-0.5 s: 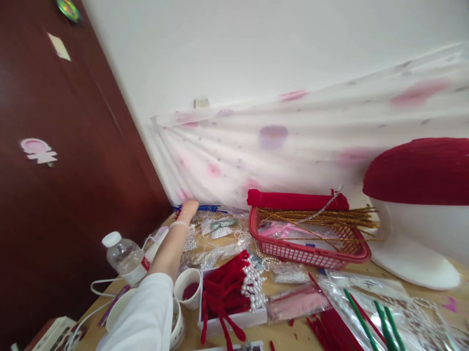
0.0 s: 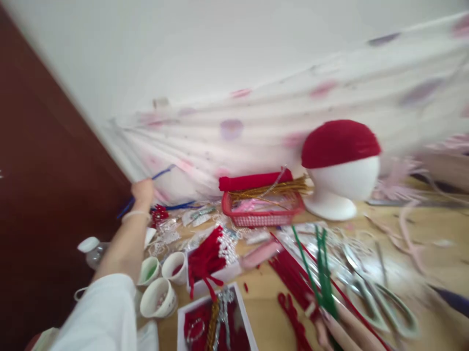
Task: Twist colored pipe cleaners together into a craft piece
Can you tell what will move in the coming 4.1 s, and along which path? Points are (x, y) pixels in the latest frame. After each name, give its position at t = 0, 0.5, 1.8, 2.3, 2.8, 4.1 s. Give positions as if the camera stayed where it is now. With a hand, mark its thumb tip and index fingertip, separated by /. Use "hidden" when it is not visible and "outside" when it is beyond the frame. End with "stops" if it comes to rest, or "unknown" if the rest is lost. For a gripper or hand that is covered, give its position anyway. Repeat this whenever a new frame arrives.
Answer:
blue pipe cleaners: (145, 189) (149, 176) (298, 331) (289, 330) (312, 338) (324, 345)
single red pipe cleaner: hidden hidden (348, 304) (349, 308) (338, 326) (314, 303)
left hand: (160, 187)/(154, 185) (164, 169)/(162, 170) (295, 277)/(288, 276) (290, 280)/(276, 282) (328, 301)/(307, 283) (321, 283)/(319, 269)

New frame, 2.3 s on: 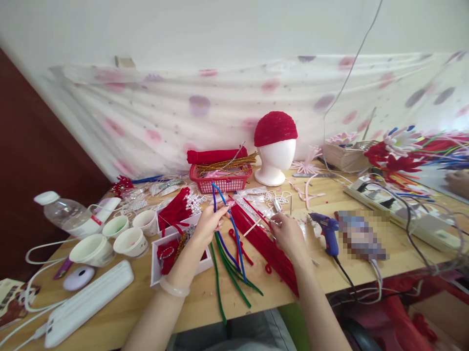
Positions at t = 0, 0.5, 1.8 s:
blue pipe cleaners: (229, 224) (238, 214) (244, 218)
single red pipe cleaner: (268, 224) (253, 216) (244, 211)
left hand: (234, 206)/(227, 211) (248, 201)/(243, 203) (248, 197)/(250, 195)
right hand: (273, 224)/(269, 225) (254, 215)/(255, 221) (246, 214)/(248, 221)

